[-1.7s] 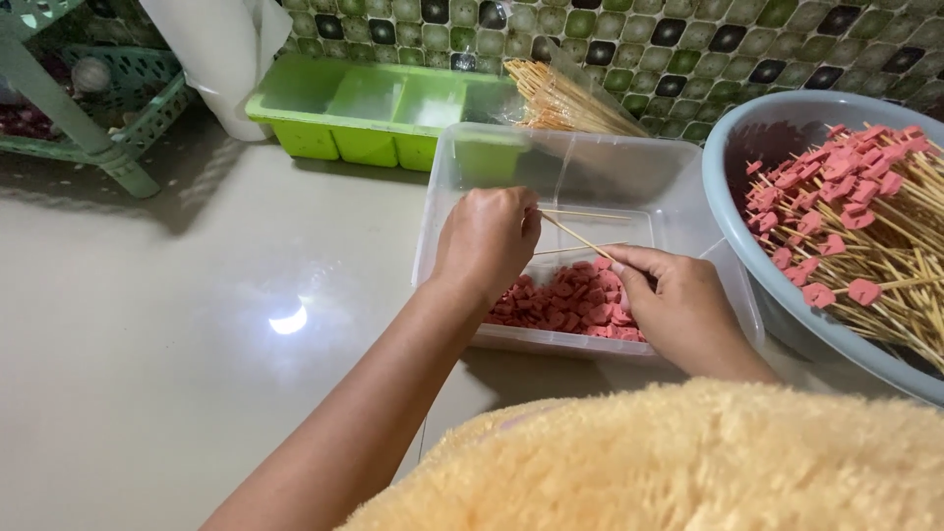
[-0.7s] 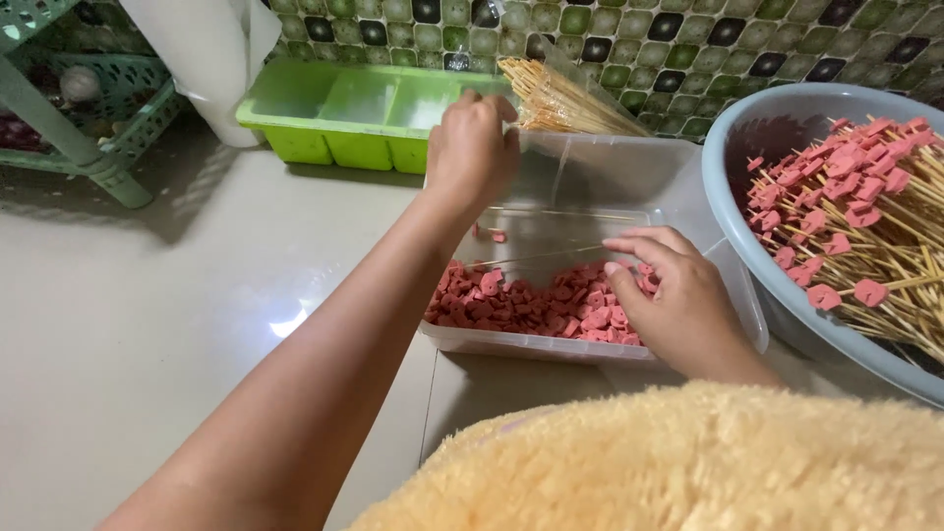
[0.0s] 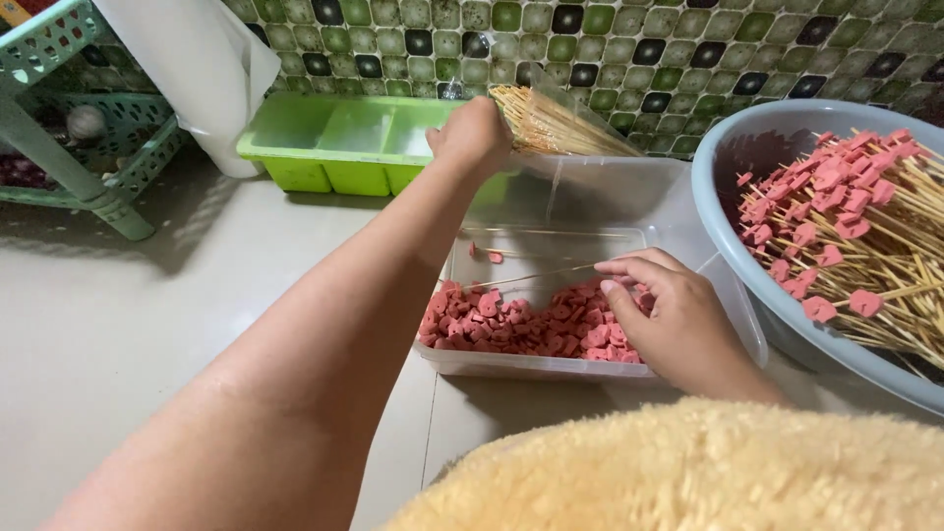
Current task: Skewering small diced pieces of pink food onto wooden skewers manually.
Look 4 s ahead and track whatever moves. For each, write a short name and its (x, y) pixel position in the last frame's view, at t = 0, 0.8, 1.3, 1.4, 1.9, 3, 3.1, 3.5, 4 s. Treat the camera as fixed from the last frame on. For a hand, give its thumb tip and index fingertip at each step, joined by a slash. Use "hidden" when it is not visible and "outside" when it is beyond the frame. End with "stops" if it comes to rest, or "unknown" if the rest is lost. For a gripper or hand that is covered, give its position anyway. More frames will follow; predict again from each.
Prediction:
wooden skewer: hidden hidden (485, 104) (501, 128) (588, 258) (619, 249) (608, 233) (565, 221) (563, 210)
left hand: (487, 135)/(493, 144) (481, 123)/(509, 115) (473, 96)/(484, 96) (532, 182)/(547, 196) (603, 314)/(612, 331) (510, 313)/(534, 318) (513, 311)/(544, 311) (524, 303)/(560, 301) (568, 340)/(570, 347)
right hand: (610, 285)/(596, 274) (605, 284)/(595, 270) (605, 279)/(600, 255) (605, 276)/(617, 230) (614, 279)/(634, 208) (633, 274)/(603, 270) (635, 277)/(605, 271) (619, 281)/(612, 222) (628, 273)/(603, 253)

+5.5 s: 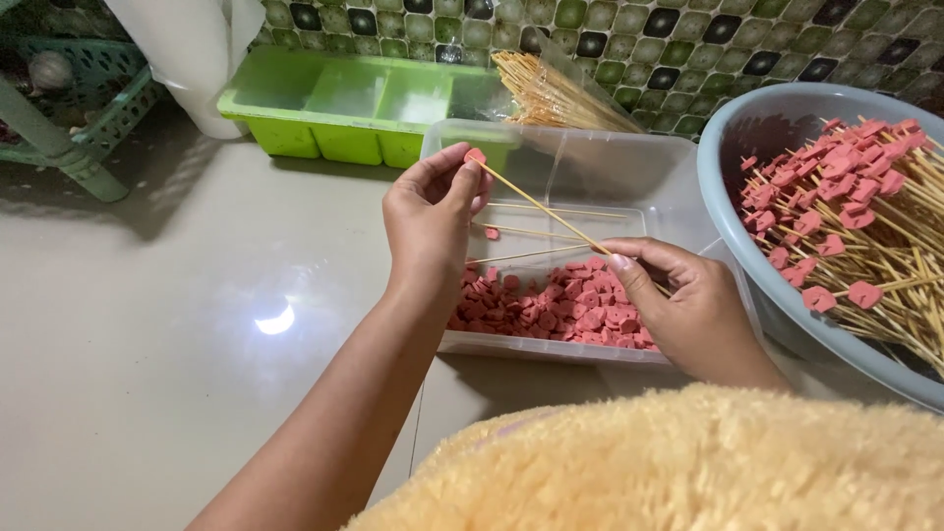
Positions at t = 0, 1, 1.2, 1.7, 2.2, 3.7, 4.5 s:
wooden skewer: (555, 217) (566, 225) (569, 239) (562, 229) stops
pink food piece: (475, 158) (489, 170) (487, 185) (478, 213) (470, 242) stops
left hand: (474, 164)/(469, 150) (504, 194)/(495, 158) (516, 216)/(491, 159) (511, 262)/(510, 248) (480, 124)/(485, 145) (497, 127)/(490, 149) (604, 333)/(571, 313)
right hand: (620, 261)/(597, 252) (627, 266)/(608, 255) (628, 268)/(608, 255) (635, 259)/(635, 215) (640, 253)/(656, 195) (625, 253)/(624, 215) (639, 246)/(610, 275)

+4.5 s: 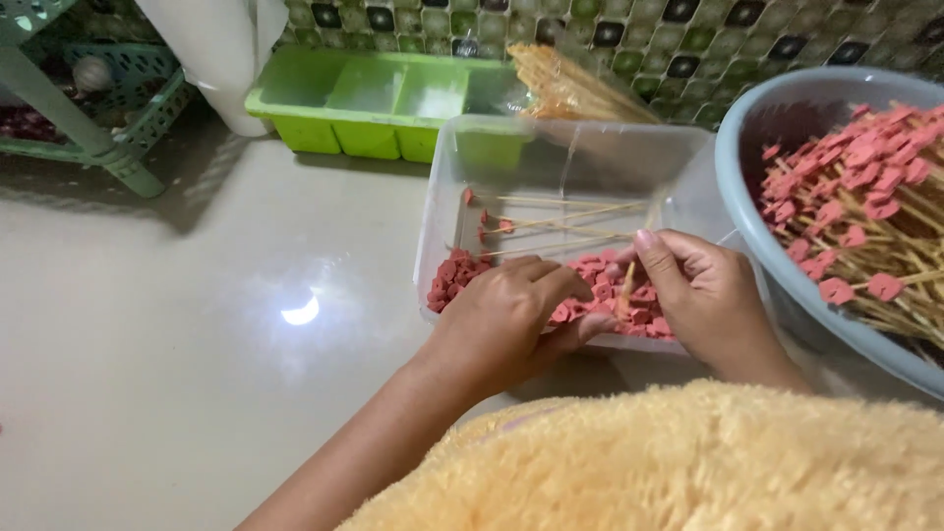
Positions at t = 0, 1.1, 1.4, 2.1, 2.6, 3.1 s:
wooden skewer: (627, 288) (613, 232) stops
left hand: (606, 318)/(575, 299) (540, 297)/(551, 288) (544, 289)/(553, 280) (551, 280)/(562, 269) (564, 286)/(583, 262) (568, 298)/(582, 275)
right hand: (644, 234)/(617, 263) (629, 240)/(615, 280) (628, 238)/(613, 281) (626, 242)/(612, 281) (626, 234)/(612, 274) (620, 243)/(608, 276)

